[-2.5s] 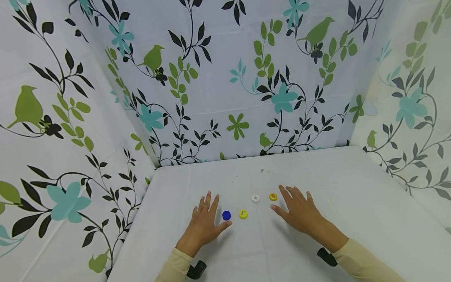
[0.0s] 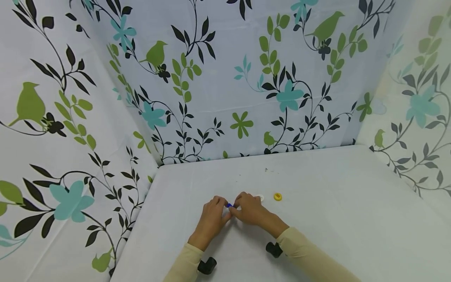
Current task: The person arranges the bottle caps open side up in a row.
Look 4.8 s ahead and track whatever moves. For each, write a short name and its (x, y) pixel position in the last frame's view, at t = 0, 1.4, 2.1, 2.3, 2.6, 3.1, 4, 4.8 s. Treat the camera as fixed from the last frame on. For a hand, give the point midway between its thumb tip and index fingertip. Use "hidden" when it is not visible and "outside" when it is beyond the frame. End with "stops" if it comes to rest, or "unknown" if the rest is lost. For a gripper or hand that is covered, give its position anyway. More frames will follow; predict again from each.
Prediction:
yellow bottle cap: (247, 214) (247, 214) (247, 214) (247, 214) (247, 214) (247, 214) (246, 202) (247, 206)
left hand: (227, 210) (226, 216) (231, 214) (236, 214) (241, 213) (242, 214) (242, 207) (244, 208)
right hand: (229, 209) (228, 213) (238, 204) (243, 207) (245, 212) (244, 215) (244, 205) (245, 205)

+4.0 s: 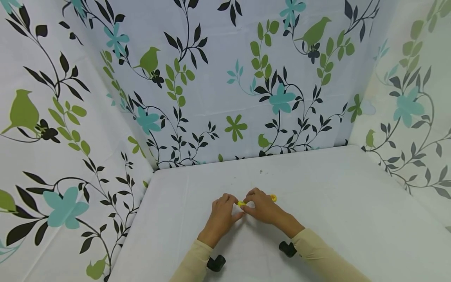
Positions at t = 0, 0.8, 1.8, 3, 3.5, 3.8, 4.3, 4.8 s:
yellow bottle cap: (241, 204) (242, 208) (241, 212) (242, 212) (245, 215) (245, 215) hidden hidden
left hand: (238, 209) (239, 210) (238, 213) (239, 212) (246, 202) (249, 200) stops
right hand: (239, 207) (240, 207) (240, 212) (242, 210) (250, 199) stops

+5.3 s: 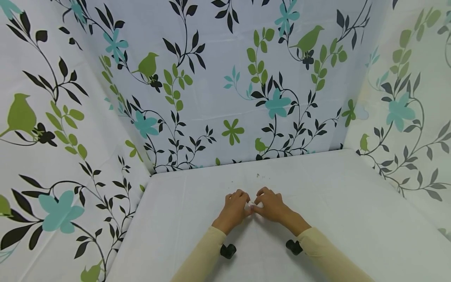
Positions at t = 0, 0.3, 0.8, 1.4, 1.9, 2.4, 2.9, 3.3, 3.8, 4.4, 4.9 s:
white bottle cap: (250, 205) (250, 208) (253, 212) (254, 214) (254, 214) (254, 215) (254, 215) (254, 215) hidden hidden hidden
left hand: (248, 206) (249, 210) (250, 215) (251, 216) (250, 216) (251, 215) (258, 203) (263, 200) stops
right hand: (249, 208) (250, 210) (251, 210) (252, 214) (252, 214) (253, 212) (263, 200) (266, 201) stops

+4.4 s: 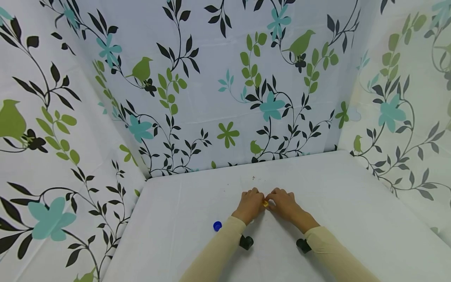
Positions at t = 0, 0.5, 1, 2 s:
orange-yellow bottle cap: (266, 204) (265, 203) (264, 202) (267, 214)
left hand: (261, 204) (259, 204) (262, 206) (263, 216)
right hand: (262, 204) (262, 205) (264, 206) (265, 214)

